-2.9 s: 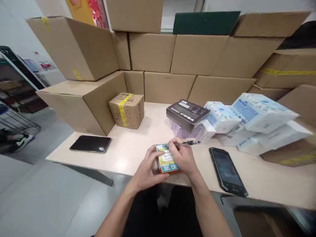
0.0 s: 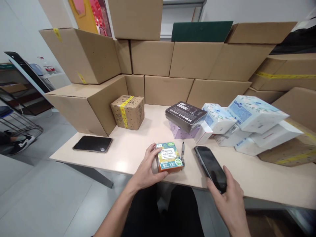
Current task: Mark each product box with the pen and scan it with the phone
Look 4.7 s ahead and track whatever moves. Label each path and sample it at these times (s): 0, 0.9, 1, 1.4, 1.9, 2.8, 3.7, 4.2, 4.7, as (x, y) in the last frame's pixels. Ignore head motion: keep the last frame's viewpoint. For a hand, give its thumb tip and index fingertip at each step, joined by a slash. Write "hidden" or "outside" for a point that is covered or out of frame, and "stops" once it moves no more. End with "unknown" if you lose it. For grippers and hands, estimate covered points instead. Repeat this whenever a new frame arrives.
small orange and teal product box: (169, 158) (159, 163) (159, 163) (160, 163) (160, 164) (167, 158) (166, 133) (168, 121) (168, 121)
rugged black scanner phone: (211, 168) (171, 158) (171, 158) (171, 159) (171, 159) (206, 163) (214, 166) stops
small dotted cardboard box with yellow tape: (128, 112) (128, 112) (128, 112) (128, 112) (128, 112) (128, 112) (128, 112) (128, 112) (136, 115)
left hand: (165, 174)/(162, 149) (163, 170)/(158, 148) (163, 170)/(158, 148) (162, 170)/(158, 148) (163, 170)/(158, 148) (166, 173)/(157, 145) (163, 141)/(159, 125) (156, 116)/(153, 109) (142, 123)/(134, 110)
right hand: (209, 178)/(223, 166) (168, 173)/(181, 157) (168, 173)/(181, 157) (168, 173)/(180, 157) (168, 172)/(183, 156) (198, 172)/(219, 159) (196, 171)/(199, 163) (189, 168)/(191, 162) (188, 169)/(189, 164)

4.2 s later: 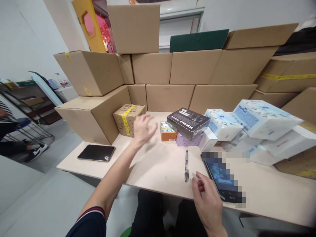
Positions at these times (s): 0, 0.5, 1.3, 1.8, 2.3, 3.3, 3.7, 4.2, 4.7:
black and silver pen: (187, 166) (187, 166) (187, 166) (187, 166) (187, 166) (187, 166) (187, 166) (187, 166) (187, 158)
small dotted cardboard box with yellow tape: (129, 120) (138, 124) (155, 153) (157, 155) (157, 163) stops
left hand: (157, 124)/(154, 116) (143, 131)/(136, 118) (123, 170)/(134, 161) unknown
right hand: (193, 180)/(195, 173) (192, 181)/(194, 174) (167, 179)/(178, 160) (162, 189)/(173, 168) (182, 195)/(186, 165) (173, 185)/(180, 170) (173, 188)/(181, 170) (179, 185)/(183, 167) (184, 165)/(186, 154)

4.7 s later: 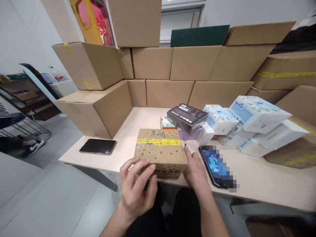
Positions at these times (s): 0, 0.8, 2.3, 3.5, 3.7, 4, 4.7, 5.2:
black and silver pen: (187, 149) (217, 155) (181, 146) (185, 144) stops
rugged black scanner phone: (217, 167) (217, 167) (217, 167) (217, 167) (210, 160) (212, 164) (188, 158) (176, 155)
small dotted cardboard box with yellow tape: (159, 152) (162, 149) (158, 149) (161, 148) (161, 147) (161, 147) (158, 150) (154, 148)
left hand: (152, 174)/(156, 165) (168, 164)/(167, 154) (169, 164)/(166, 157) (168, 160)/(166, 152) (168, 160)/(166, 152) (167, 160)/(166, 152) (164, 161)/(163, 151) (164, 161)/(162, 146)
right hand: (183, 157)/(184, 147) (216, 154)/(210, 150) (172, 146)/(170, 150) (187, 156)/(182, 147) (200, 164)/(210, 153) (209, 172)/(223, 163) (186, 171)/(205, 151) (177, 167)/(193, 146)

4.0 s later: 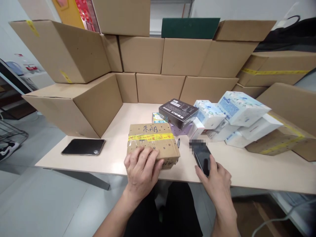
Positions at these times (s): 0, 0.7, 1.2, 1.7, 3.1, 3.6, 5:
rugged black scanner phone: (202, 159) (180, 158) (167, 155) (169, 155) (172, 153) (208, 165) (215, 158)
small dotted cardboard box with yellow tape: (153, 145) (151, 147) (148, 146) (148, 145) (148, 146) (154, 146) (118, 116)
left hand: (160, 159)/(158, 151) (156, 160)/(155, 150) (156, 160)/(154, 144) (156, 160)/(154, 145) (156, 160)/(155, 145) (155, 160)/(157, 148) (161, 131)/(154, 114)
right hand: (199, 165)/(212, 156) (179, 168)/(196, 147) (170, 165)/(185, 144) (171, 168)/(185, 144) (174, 167)/(189, 144) (202, 176)/(221, 157) (182, 160)/(182, 154)

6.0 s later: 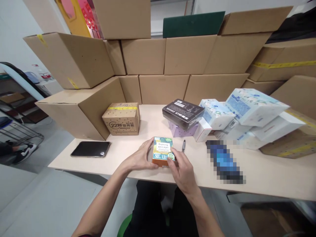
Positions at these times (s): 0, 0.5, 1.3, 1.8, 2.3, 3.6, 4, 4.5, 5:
small orange and teal product box: (162, 151) (162, 148) (161, 144) (162, 148) (170, 151) (162, 150) (163, 151) (168, 150) (167, 150)
black and silver pen: (183, 147) (183, 148) (195, 143) (198, 145) (193, 139) (170, 135) (173, 136) (198, 153) (183, 153)
left hand: (157, 166)/(155, 136) (160, 165)/(155, 127) (156, 160)/(153, 129) (160, 164)/(159, 135) (165, 171)/(157, 135) (164, 170)/(162, 141) stops
right hand: (170, 158)/(170, 147) (180, 152)/(181, 146) (194, 151)/(187, 147) (196, 151)/(192, 149) (195, 144)/(194, 147) (165, 143)/(164, 145) (165, 142)/(164, 146) (190, 148)/(190, 143) (193, 155)/(187, 144)

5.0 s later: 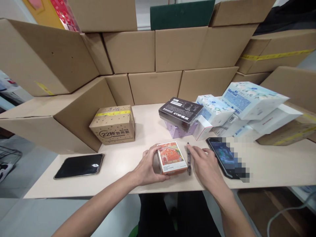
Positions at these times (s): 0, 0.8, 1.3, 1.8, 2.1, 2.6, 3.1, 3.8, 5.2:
small orange and teal product box: (171, 159) (171, 156) (162, 160) (162, 161) (162, 162) (163, 162) (163, 162) (170, 156) (141, 127)
rugged black scanner phone: (227, 158) (212, 165) (174, 159) (175, 160) (174, 159) (175, 159) (175, 159) (224, 165) (229, 157)
left hand: (169, 179)/(162, 146) (168, 177)/(160, 143) (169, 176)/(157, 139) (154, 148)/(152, 134) (159, 149)/(157, 136) (159, 148)/(157, 137) (159, 150)/(158, 137) (166, 172)/(164, 146) (172, 107)/(167, 111)
right hand: (197, 157)/(189, 146) (211, 175)/(226, 160) (171, 173)/(187, 155) (169, 174)/(185, 156) (169, 174)/(185, 156) (169, 172)/(183, 156) (169, 173)/(184, 156) (219, 174)/(238, 161) (221, 162)/(233, 154)

